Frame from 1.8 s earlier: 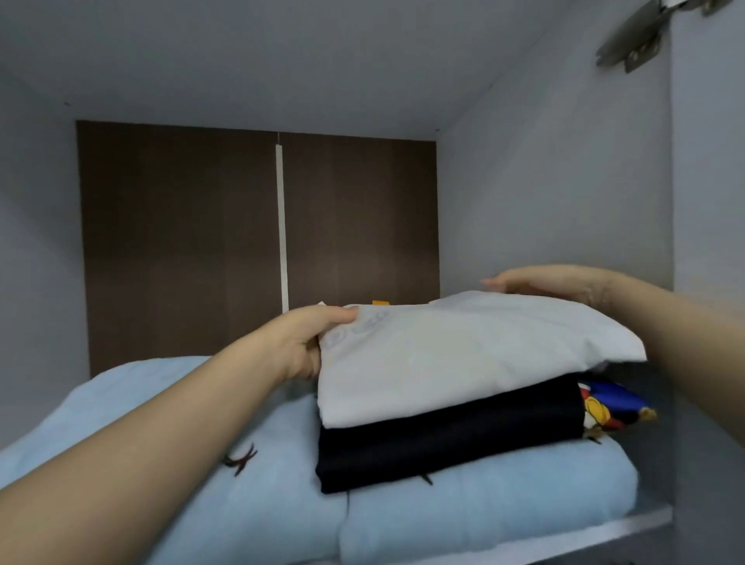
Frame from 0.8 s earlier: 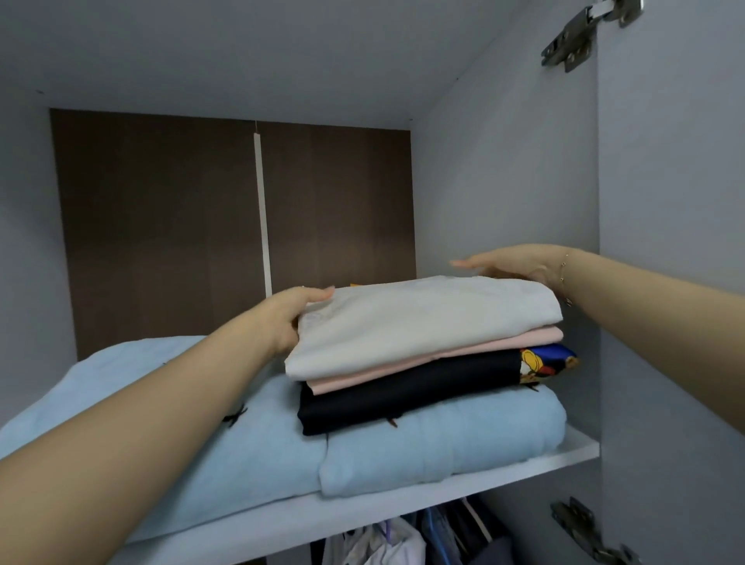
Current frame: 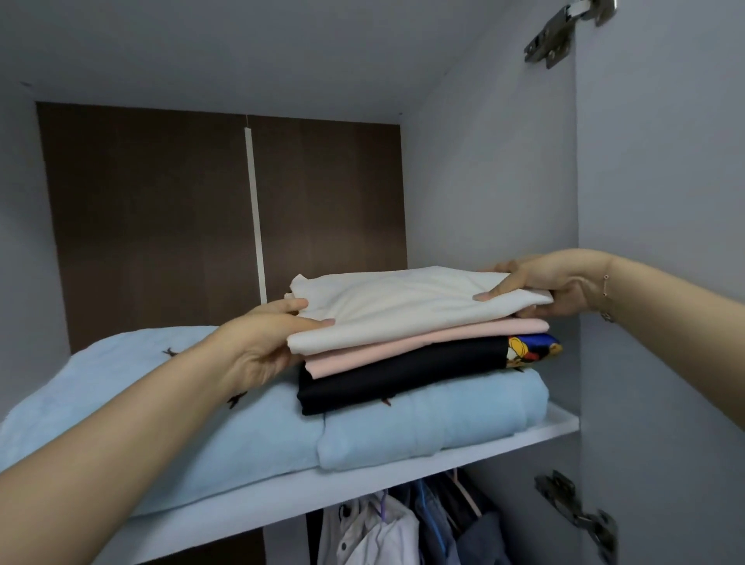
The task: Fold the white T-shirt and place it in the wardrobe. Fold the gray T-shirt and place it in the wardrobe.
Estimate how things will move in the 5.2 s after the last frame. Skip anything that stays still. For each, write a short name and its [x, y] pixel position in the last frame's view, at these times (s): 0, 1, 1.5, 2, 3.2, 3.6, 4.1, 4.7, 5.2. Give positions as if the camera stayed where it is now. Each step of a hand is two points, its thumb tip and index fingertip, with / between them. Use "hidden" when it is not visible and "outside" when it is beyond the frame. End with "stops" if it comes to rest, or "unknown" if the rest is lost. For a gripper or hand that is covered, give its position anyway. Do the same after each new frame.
white T-shirt: [413, 301] [411, 299] [412, 286] [412, 286] hidden hidden hidden hidden hidden
left hand: [332, 329]/[315, 308] [394, 283]/[379, 292] outside/[447, 509] unknown
right hand: [475, 305]/[464, 298] [438, 279]/[440, 279] outside unknown

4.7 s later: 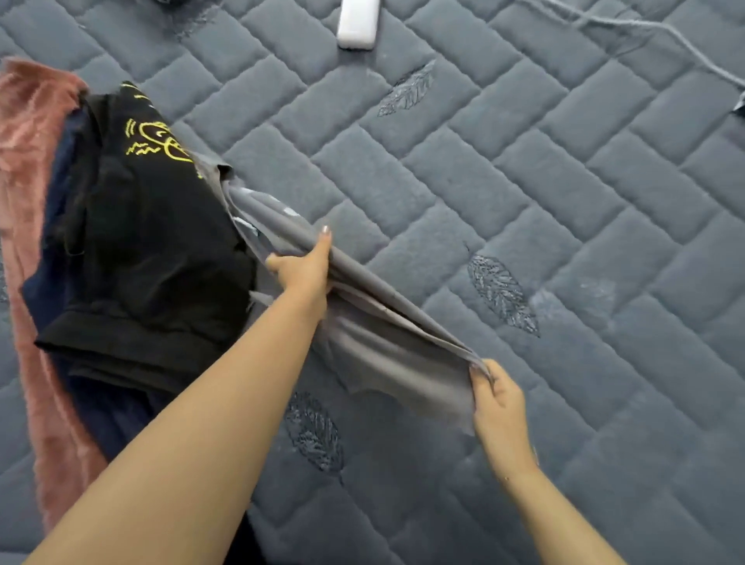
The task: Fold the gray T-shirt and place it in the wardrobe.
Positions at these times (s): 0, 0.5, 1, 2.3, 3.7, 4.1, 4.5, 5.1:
gray T-shirt: [355, 315] [458, 336] [607, 377] [593, 411] hidden hidden hidden hidden
left hand: [330, 227]/[303, 255] [539, 343]/[529, 352] [624, 314]/[639, 308] [546, 358]/[529, 359] unknown
right hand: [472, 365]/[459, 377] [611, 461]/[608, 465] [696, 455]/[722, 420] [734, 431]/[731, 457] unknown

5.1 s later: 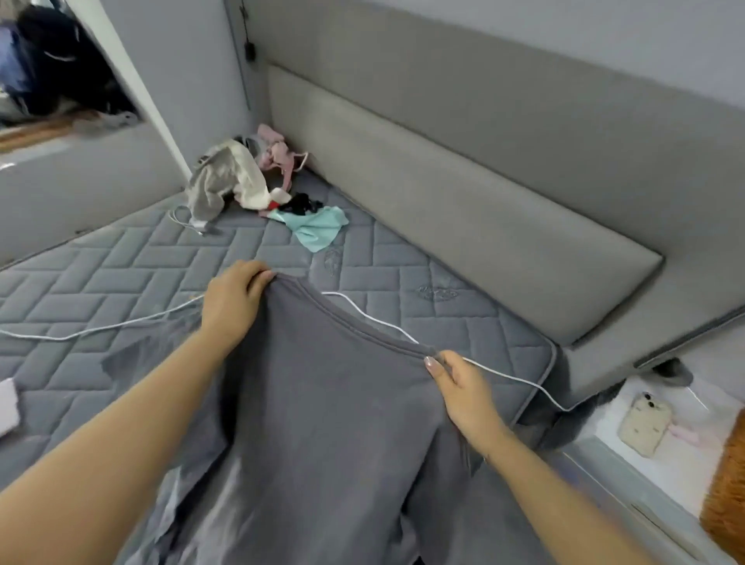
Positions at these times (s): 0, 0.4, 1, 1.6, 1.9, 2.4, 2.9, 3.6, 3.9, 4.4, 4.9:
gray T-shirt: [320, 478] [371, 430] [337, 443] [338, 455] [337, 456] [337, 458] [337, 465] [332, 469] [331, 465] [310, 452] [312, 442]
left hand: [269, 271]/[269, 279] [345, 303]/[344, 308] [393, 401]/[383, 385] [390, 464]/[383, 454] [378, 553]/outside outside outside outside outside outside outside
right hand: [428, 358]/[438, 382] [437, 342]/[444, 352] [442, 407]/[442, 394] [479, 417]/[486, 428] [475, 434]/[479, 436] [458, 460]/[447, 431] [427, 535]/[417, 528] [462, 462]/[460, 471] [455, 439]/[449, 440] [361, 378]/[365, 375] [381, 423]/[376, 424]

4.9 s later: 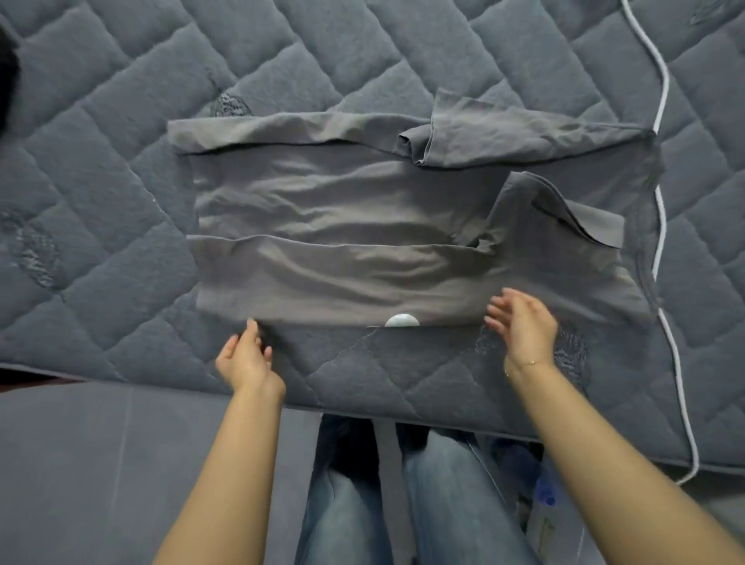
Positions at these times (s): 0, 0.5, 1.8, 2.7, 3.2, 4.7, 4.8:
gray T-shirt: [413, 221] [416, 228] [427, 233] [426, 251] [444, 254] [469, 256] [454, 255]
left hand: [253, 319]/[244, 326] [226, 321]/[211, 320] [378, 311]/[375, 312] [452, 369]/[455, 388] [515, 217]/[533, 263] [527, 303]/[532, 263] [540, 311]/[535, 272]
right hand: [506, 298]/[501, 293] [479, 302]/[470, 302] [652, 293]/[634, 291] [633, 357]/[659, 366] [600, 258]/[603, 271] [609, 307]/[621, 271] [576, 307]/[583, 267]

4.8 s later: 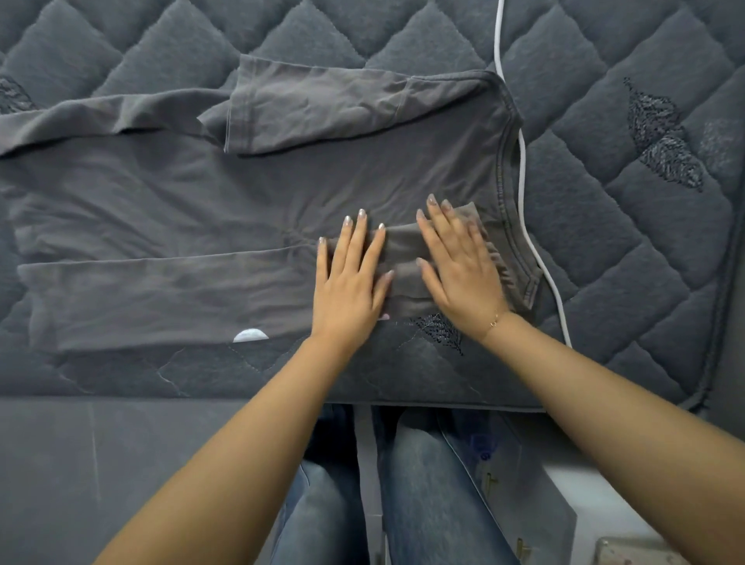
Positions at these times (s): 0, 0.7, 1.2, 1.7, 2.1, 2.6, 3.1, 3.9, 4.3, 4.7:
gray T-shirt: [262, 221] [250, 213] [203, 210] [227, 229] [226, 237] [217, 238] [201, 236] [240, 241] [220, 233] [242, 241]
left hand: [385, 271]/[376, 227] [165, 168]/[158, 140] [89, 109]/[98, 95] [115, 227]/[131, 212] [88, 236]/[80, 215] outside/[19, 157] outside/[24, 196] [15, 192]/[2, 195] [9, 205]/outside [30, 237]/outside
right hand: [422, 260]/[425, 214] [306, 140]/[286, 115] [259, 52]/[281, 51] [338, 272]/[352, 268] [301, 283]/[302, 272] [169, 184]/[164, 191] [248, 193]/[254, 186] [261, 241]/[276, 250] [248, 242]/[249, 251] [246, 259]/[247, 261]

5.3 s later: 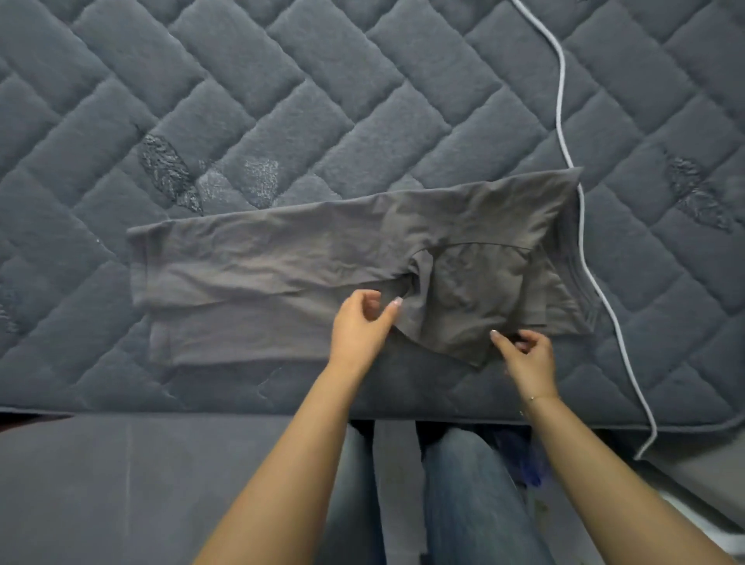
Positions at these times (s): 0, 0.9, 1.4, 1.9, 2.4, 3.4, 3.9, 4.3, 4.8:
gray T-shirt: [367, 274] [376, 272] [369, 276] [368, 274] [365, 278] [355, 282] [355, 282] [341, 273] [332, 263]
left hand: [398, 302]/[380, 298] [404, 253]/[396, 262] [454, 278]/[421, 261] [426, 248]/[431, 254] [369, 264]/[356, 278] [448, 242]/[441, 206] [546, 249]/[547, 237] [568, 299]/[559, 283] [569, 280]/[547, 252]
right hand: [489, 334]/[514, 332] [541, 230]/[523, 234] [504, 238]/[519, 220] [518, 251]/[517, 250] [540, 212]/[557, 213] [502, 242]/[509, 207] [613, 319]/[611, 300] [596, 340]/[598, 311] [578, 300]/[586, 314]

